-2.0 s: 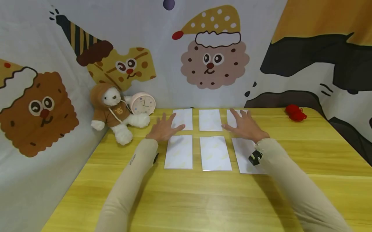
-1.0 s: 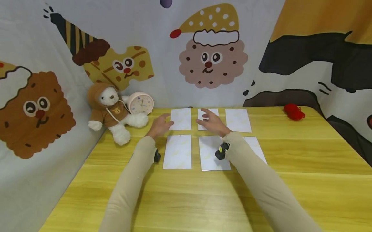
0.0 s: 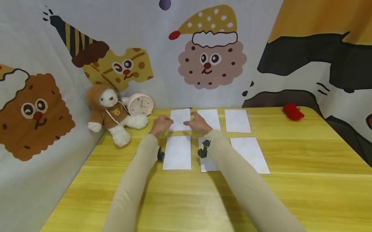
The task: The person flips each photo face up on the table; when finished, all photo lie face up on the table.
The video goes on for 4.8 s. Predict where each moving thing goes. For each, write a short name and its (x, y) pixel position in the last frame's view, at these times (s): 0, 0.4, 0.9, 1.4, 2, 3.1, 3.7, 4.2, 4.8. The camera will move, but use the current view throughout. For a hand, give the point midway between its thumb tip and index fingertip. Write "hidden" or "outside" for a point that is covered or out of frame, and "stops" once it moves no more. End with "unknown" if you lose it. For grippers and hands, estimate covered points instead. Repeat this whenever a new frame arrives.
photo of woman in dark suit: (180, 120) (179, 119) (179, 113) (180, 112) (182, 111) (181, 112) (180, 120) stops
left hand: (173, 120) (179, 121) (184, 117) (185, 112) (179, 105) (173, 116) (173, 125) (173, 125) (177, 114)
right hand: (188, 117) (188, 115) (190, 111) (186, 110) (181, 110) (189, 115) (189, 124) (188, 127) (196, 115)

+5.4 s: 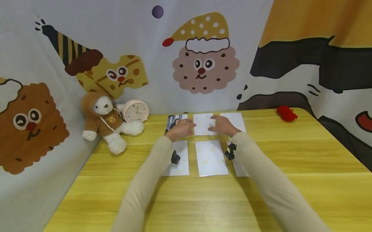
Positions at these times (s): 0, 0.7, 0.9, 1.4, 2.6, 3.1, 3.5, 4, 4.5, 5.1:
photo of person in courtyard: (203, 124) (203, 124) (204, 122) (202, 119) (202, 115) (203, 115) (204, 115) (205, 120) (203, 122) (202, 125)
left hand: (196, 123) (196, 121) (195, 121) (197, 119) (205, 111) (205, 118) (196, 117) (197, 122) (196, 126) (195, 128)
right hand: (211, 123) (208, 125) (204, 123) (201, 120) (207, 107) (210, 113) (215, 113) (214, 120) (212, 123) (212, 126)

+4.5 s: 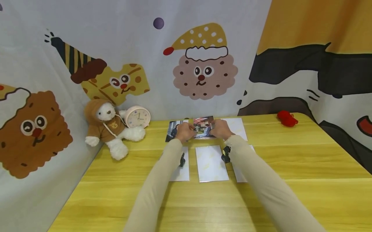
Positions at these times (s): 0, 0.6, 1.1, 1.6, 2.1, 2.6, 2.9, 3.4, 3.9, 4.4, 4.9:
photo of person at sunset: (236, 128) (236, 128) (236, 128) (236, 128) (236, 128) (236, 128) (232, 129) (231, 125) (230, 125) (230, 121) (226, 116)
left hand: (196, 131) (196, 134) (194, 137) (195, 137) (205, 131) (225, 129) (225, 128) (225, 124) (228, 122) (234, 118) (235, 122)
right hand: (212, 129) (212, 132) (211, 134) (211, 133) (225, 121) (237, 128) (236, 128) (231, 125) (228, 122) (235, 115) (234, 115)

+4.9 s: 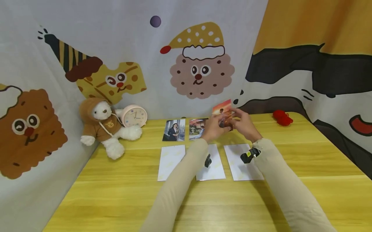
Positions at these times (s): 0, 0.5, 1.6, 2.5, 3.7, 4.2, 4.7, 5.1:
photo of person at sunset: (223, 115) (227, 116) (227, 128) stops
left hand: (231, 121) (220, 121) (222, 137) (221, 138) (167, 146) (163, 156) (165, 161) (167, 163)
right hand: (230, 114) (238, 115) (236, 129) (236, 130) (213, 135) (193, 150) (180, 158) (179, 156)

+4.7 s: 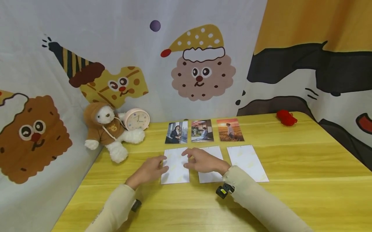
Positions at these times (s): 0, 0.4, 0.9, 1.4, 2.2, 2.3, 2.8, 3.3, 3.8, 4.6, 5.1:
photo of woman in green forest: (176, 166) (175, 166) (176, 164) (175, 161) (175, 159) (175, 158) (176, 157) (171, 153) (171, 153) (172, 162) (172, 164)
left hand: (168, 164) (170, 165) (172, 168) (173, 167) (176, 149) (175, 147) (168, 150) (159, 148) (159, 149) (164, 164) (164, 166)
right hand: (183, 161) (181, 159) (182, 152) (187, 143) (179, 144) (176, 146) (171, 151) (181, 148) (180, 152) (179, 161) (179, 163)

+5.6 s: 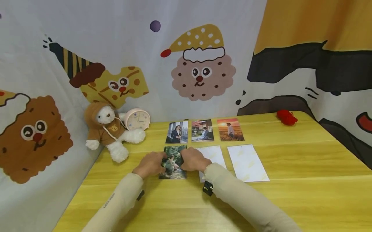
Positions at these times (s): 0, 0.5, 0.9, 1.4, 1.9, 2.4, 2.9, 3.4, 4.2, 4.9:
photo of man in gym: (213, 160) (213, 160) (213, 160) (212, 164) (209, 162) (205, 161) (198, 160) (195, 154) (204, 152) (207, 162)
left hand: (166, 165) (167, 162) (186, 156) (199, 162) (196, 155) (198, 151) (200, 147) (203, 150) (192, 156) (196, 163)
right hand: (182, 164) (180, 160) (192, 151) (213, 164) (202, 160) (200, 156) (201, 146) (203, 142) (217, 145) (214, 160)

